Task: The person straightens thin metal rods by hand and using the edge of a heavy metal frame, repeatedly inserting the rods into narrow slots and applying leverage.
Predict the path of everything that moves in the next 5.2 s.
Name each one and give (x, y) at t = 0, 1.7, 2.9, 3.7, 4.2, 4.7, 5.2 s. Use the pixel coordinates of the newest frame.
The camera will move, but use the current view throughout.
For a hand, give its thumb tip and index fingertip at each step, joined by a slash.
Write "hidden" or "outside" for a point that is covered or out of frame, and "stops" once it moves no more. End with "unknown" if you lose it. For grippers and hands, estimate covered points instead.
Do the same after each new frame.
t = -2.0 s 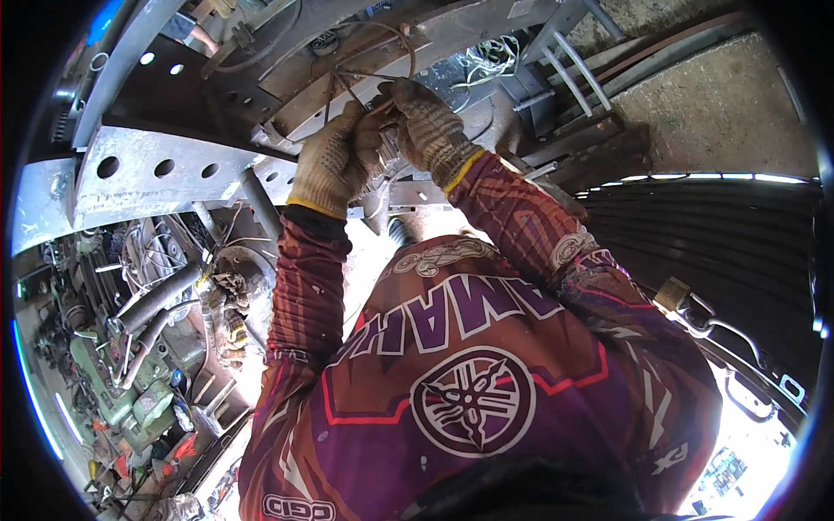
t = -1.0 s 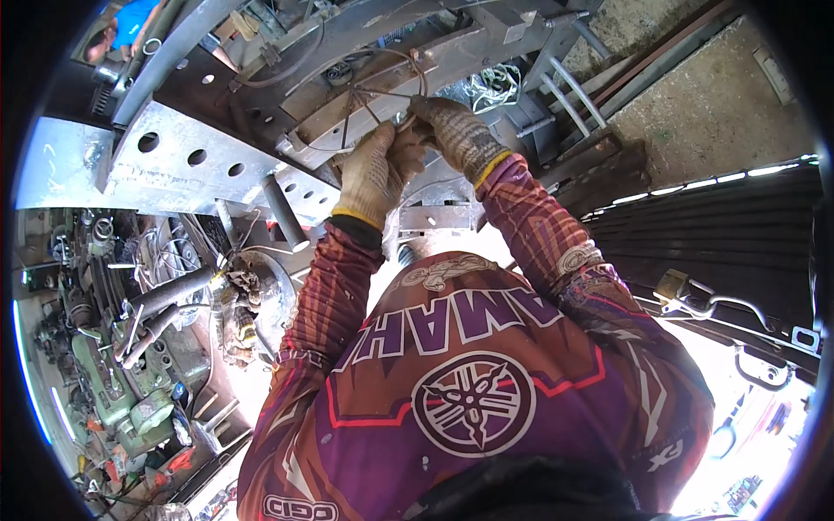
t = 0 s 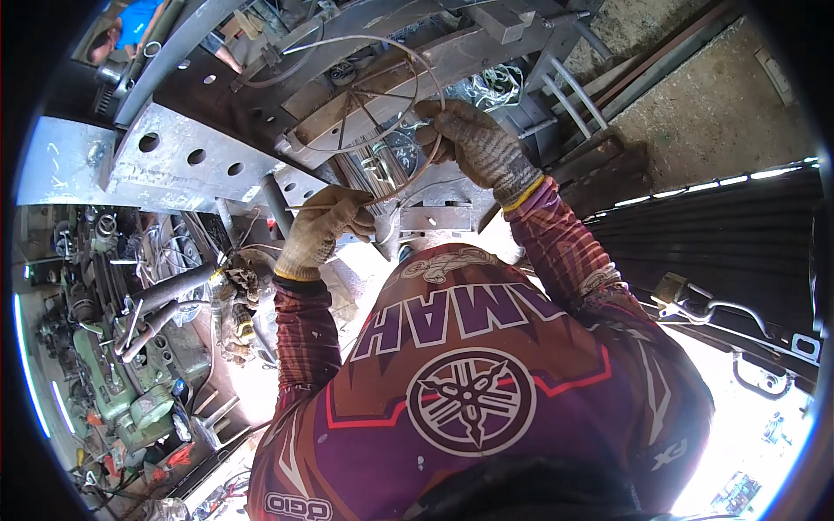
thin metal rod bent into an arc: (440, 104) (345, 38) (141, 243) (144, 277) (234, 185) (481, 201) (409, 168)
left hand: (348, 199)/(364, 196) (311, 198)/(320, 173) (201, 356)/(218, 311) (210, 373)/(227, 359) (282, 333)/(285, 309) (343, 253)/(362, 237) (329, 169)/(312, 130)
right hand: (443, 118)/(423, 111) (518, 105)/(504, 101) (326, 182)/(298, 196) (276, 248)/(263, 253) (374, 171)/(359, 153) (466, 129)/(448, 125) (435, 84)/(426, 94)

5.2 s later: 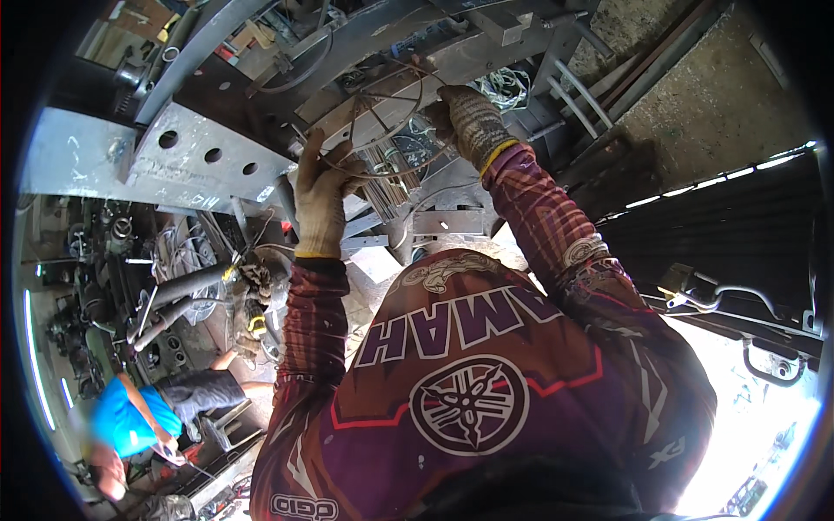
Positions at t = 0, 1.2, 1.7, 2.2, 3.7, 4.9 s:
thin metal rod bent into an arc: (417, 168) (386, 145) (396, 137) (405, 137) (408, 129) (345, 105)
left hand: (340, 168)/(323, 132) (344, 151)/(325, 140) (390, 151)/(391, 131) (407, 141)/(406, 124) (405, 140)/(403, 122) (265, 199)/(321, 161)
right hand: (441, 87)/(433, 97) (422, 102)/(418, 111) (423, 93)/(420, 102) (426, 84)/(425, 95) (423, 97)/(425, 116) (535, 65)/(468, 81)

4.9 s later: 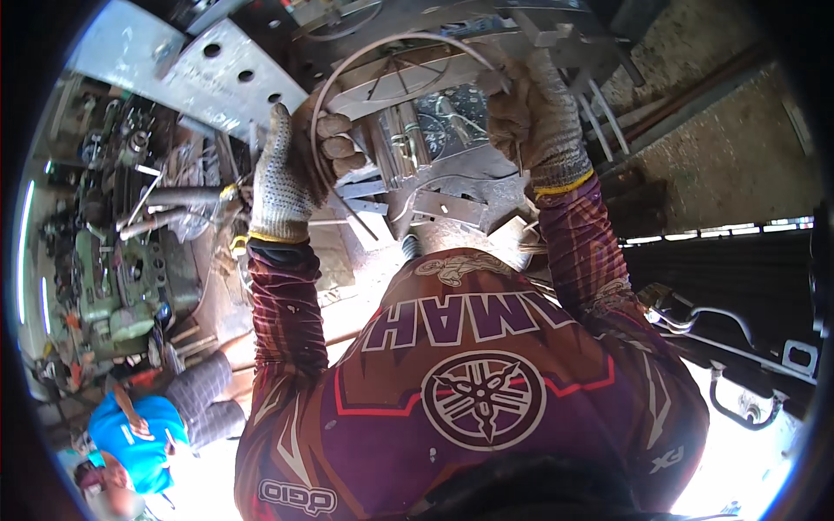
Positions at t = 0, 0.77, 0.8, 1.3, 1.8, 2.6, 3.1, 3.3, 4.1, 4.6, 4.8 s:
thin metal rod bent into an arc: (371, 47) (277, 81) (273, 84) (205, 158) (217, 113) (247, 95) (293, 109) (390, 199) (413, 140) (407, 123) (398, 110)
left hand: (281, 108)/(338, 92) (239, 188)/(272, 162) (236, 190)/(271, 166) (169, 272)/(208, 283) (180, 222)/(211, 195) (212, 211)/(241, 191) (254, 209)/(263, 192) (297, 217)/(299, 203) (350, 123)/(341, 107) (344, 98)/(337, 85) (344, 89)/(342, 83)
right hand: (547, 51)/(485, 53) (423, 82)/(391, 93) (420, 81)/(388, 93) (368, 134)/(357, 171) (372, 68)/(339, 98) (403, 61)/(375, 83) (422, 91)/(417, 76) (437, 114)/(435, 90) (472, 79)/(464, 78) (459, 83)/(463, 76) (455, 74)/(464, 63)

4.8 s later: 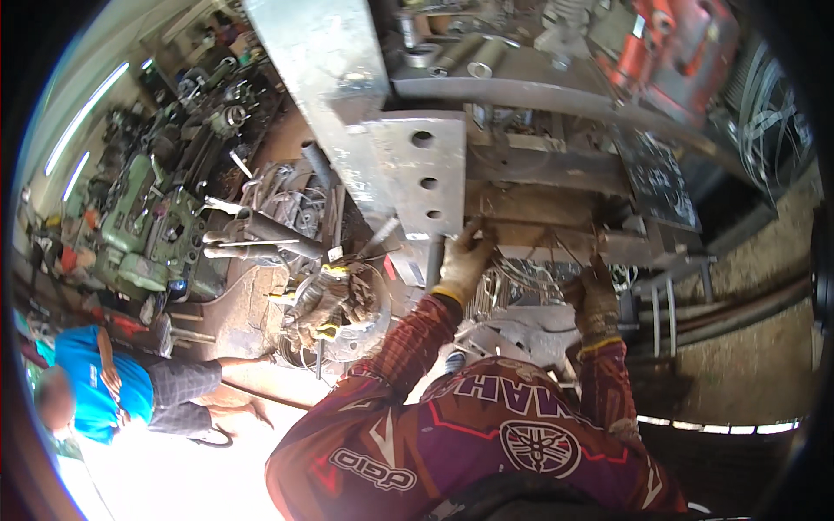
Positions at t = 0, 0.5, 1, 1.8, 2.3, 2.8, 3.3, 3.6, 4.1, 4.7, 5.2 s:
thin metal rod bent into an arc: (528, 277) (541, 281) (525, 284) (520, 277) (519, 280) (538, 279) (599, 317) (570, 316) (482, 390) (324, 404) (265, 323)
left hand: (495, 236)/(489, 223) (505, 259)/(500, 240) (489, 250)/(492, 250) (482, 241)/(509, 246) (481, 240)/(506, 249) (494, 259)/(505, 271) (505, 297)/(511, 286) (456, 374)/(456, 361) (400, 388)/(386, 369) (278, 431)/(284, 416) (243, 354)/(248, 346)
right hand: (587, 269)/(592, 253) (597, 265)/(592, 255) (583, 281)/(568, 274) (578, 281)/(562, 269) (578, 281)/(560, 272) (586, 291)/(570, 294) (613, 300)/(595, 294) (572, 318)/(558, 313) (493, 374)/(486, 365) (472, 391)/(464, 380) (498, 413)/(501, 399)

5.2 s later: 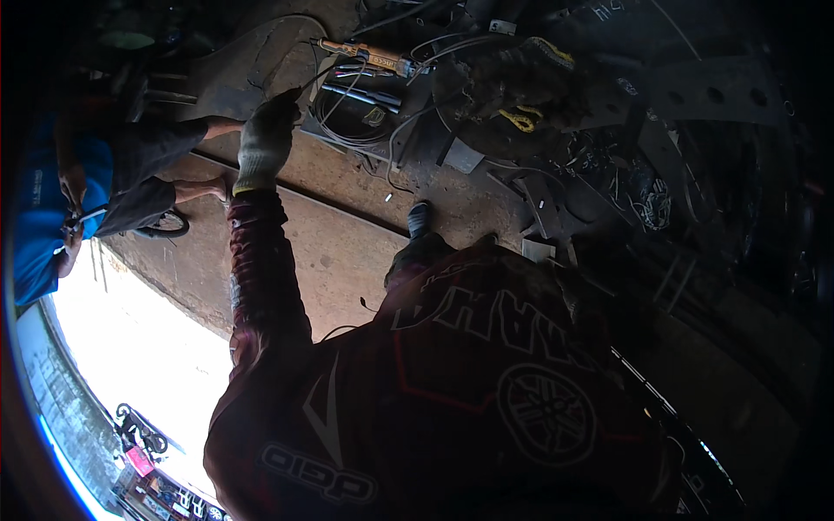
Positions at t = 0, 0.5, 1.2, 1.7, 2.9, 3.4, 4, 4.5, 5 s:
thin metal rod bent into an arc: (326, 70) (344, 135) (347, 143) (335, 138) hidden hidden hidden hidden hidden
left hand: (291, 105)/(300, 94) (356, 144)/(358, 137) (375, 161)/(371, 150) (393, 124)/(390, 125) (426, 65)/(434, 58) (431, 48)/(428, 44) (448, 63)/(444, 50) (450, 62)/(451, 36) (448, 66)/(459, 31)
right hand: (552, 274)/(557, 261) (559, 305)/(562, 298) (556, 300)/(556, 297) (558, 302)/(560, 305) (545, 280)/(545, 282) (539, 290)/(538, 293) (544, 298)/(543, 302) (544, 303)/(544, 309) (540, 296)/(538, 302)

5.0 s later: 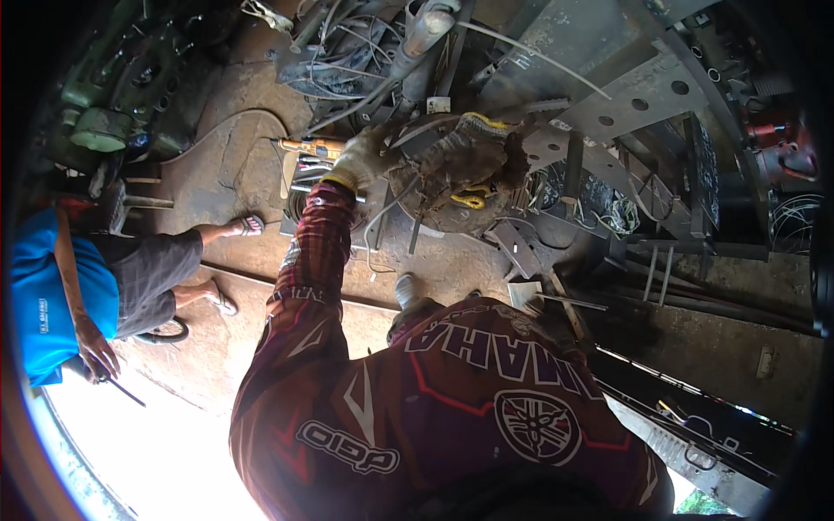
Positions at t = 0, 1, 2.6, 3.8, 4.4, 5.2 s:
bunch of curved metal rods: (417, 128) (379, 134) (379, 134) hidden hidden hidden
left hand: (397, 155)/(399, 118) (348, 227)/(340, 213) (350, 276)/(341, 268) (646, 173)/(639, 159) (653, 181)/(649, 171) (649, 179)/(646, 167)
right hand: (532, 333)/(533, 339) (522, 325)/(521, 332) (538, 334)/(530, 342) (544, 324)/(540, 332) (494, 227)/(490, 237) (480, 246)/(479, 246)

